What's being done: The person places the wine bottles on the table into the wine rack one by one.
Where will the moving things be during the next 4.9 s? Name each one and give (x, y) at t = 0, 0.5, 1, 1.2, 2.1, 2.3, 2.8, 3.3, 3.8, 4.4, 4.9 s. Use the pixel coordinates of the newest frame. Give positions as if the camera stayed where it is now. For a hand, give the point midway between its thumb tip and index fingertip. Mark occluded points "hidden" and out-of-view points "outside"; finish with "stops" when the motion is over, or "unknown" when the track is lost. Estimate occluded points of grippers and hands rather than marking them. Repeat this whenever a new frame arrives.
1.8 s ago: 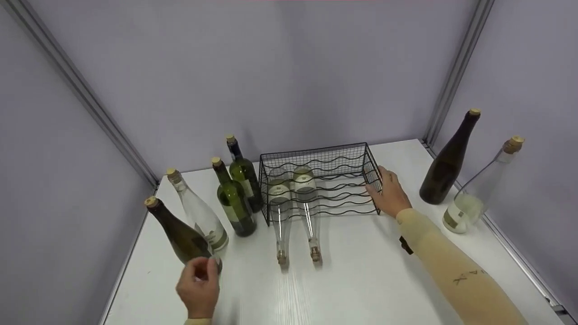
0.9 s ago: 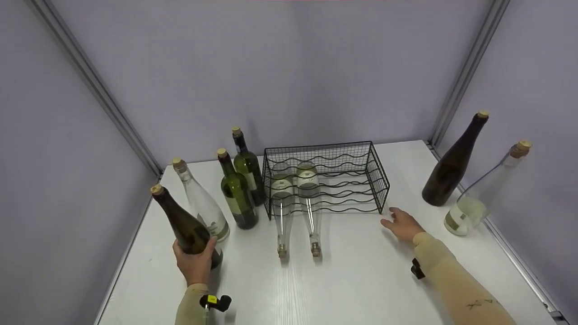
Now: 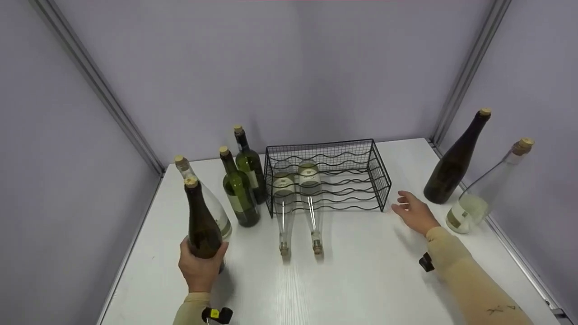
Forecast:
dark olive tapered wine bottle: (203, 229) (250, 223) (294, 244) (304, 245) (332, 248) (345, 241) (374, 235) (380, 222) (372, 205) (367, 194) (366, 193)
left hand: (209, 238) (240, 235) (279, 245) (289, 246) (318, 242) (311, 225) (293, 200) (298, 198) stops
right hand: (394, 197) (387, 181) (348, 209) (333, 231) (341, 254) (359, 251) (390, 247) (392, 238) (374, 226) (364, 209) (373, 214)

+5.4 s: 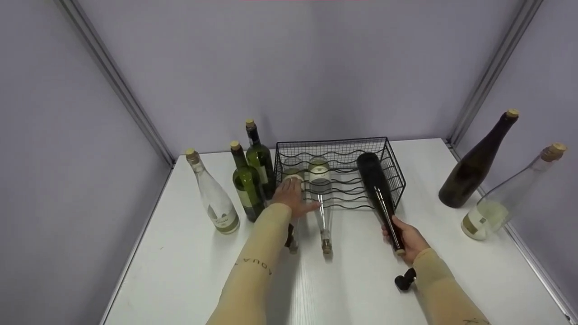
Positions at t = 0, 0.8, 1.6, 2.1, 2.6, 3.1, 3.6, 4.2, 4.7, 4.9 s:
green wine bottle with cream label: (247, 186) (247, 186) (247, 186) (247, 186) (247, 186) (247, 186) (247, 186) (252, 179) (255, 195) (255, 199)
right hand: (388, 219) (385, 220) (384, 222) (385, 221) (384, 220) (383, 221) (422, 205) (413, 183) (411, 189) (401, 192)

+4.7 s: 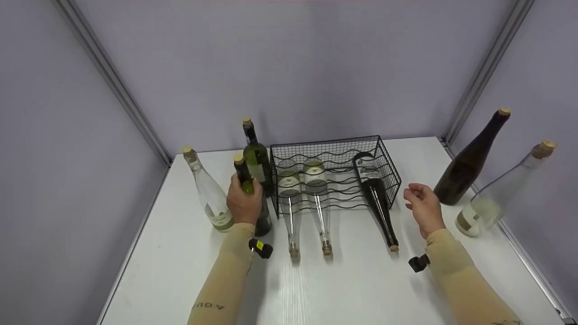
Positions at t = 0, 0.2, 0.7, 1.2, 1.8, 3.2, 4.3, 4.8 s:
green wine bottle with cream label: (252, 200) (251, 204) (256, 216) (255, 217) (259, 216) (326, 241) (374, 230) (369, 221)
left hand: (248, 176) (248, 181) (254, 197) (255, 212) (263, 218) (317, 236) (300, 197) (304, 198)
right hand: (406, 187) (397, 190) (376, 203) (370, 207) (369, 207) (341, 248) (394, 242) (383, 236)

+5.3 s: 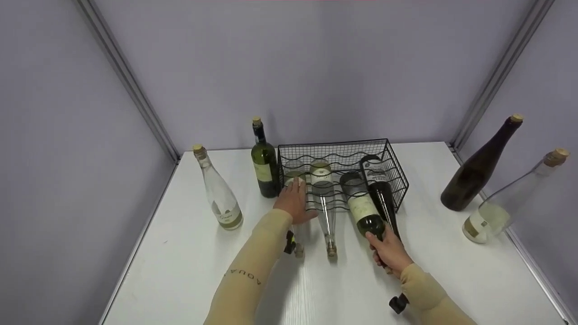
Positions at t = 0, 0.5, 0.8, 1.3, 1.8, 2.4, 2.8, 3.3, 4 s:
green wine bottle with cream label: (364, 210) (355, 200) (353, 200) stops
right hand: (371, 225) (364, 213) (360, 210) (358, 206) (358, 219) (354, 226) stops

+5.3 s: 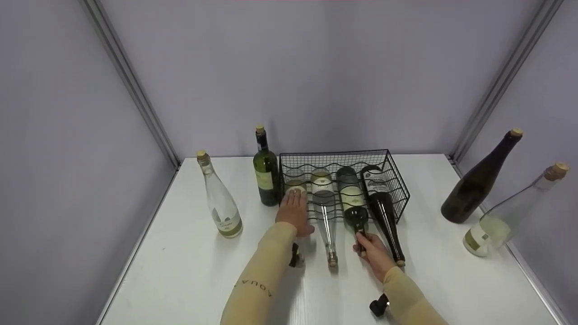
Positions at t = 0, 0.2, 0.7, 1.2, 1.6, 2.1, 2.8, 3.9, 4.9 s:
left hand: (308, 208) (308, 208) (308, 209) (308, 209) (307, 209) (305, 207) (237, 243) (221, 214) (238, 220)
right hand: (357, 234) (368, 229) (401, 180) (393, 177) stops

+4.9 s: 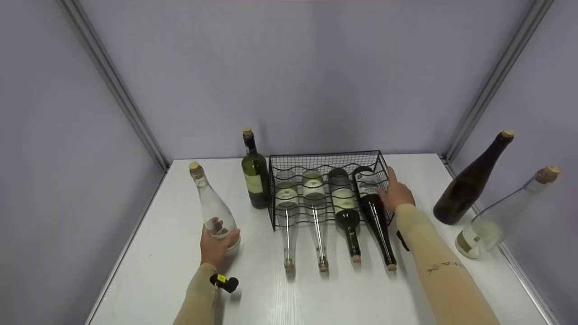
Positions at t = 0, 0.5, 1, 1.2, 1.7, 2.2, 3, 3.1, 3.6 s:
clear corked wine bottle with white label: (216, 212) (224, 216) (228, 212) (232, 210) (276, 228) (296, 244) (308, 245) (311, 239) (344, 186)
left hand: (226, 225) (234, 229) (236, 229) (236, 230) (249, 234) (263, 239) (272, 240) (268, 232) (270, 189)
right hand: (382, 178) (383, 178) (388, 170) (392, 160) (381, 175) (342, 224) (344, 256) (352, 252) (378, 220)

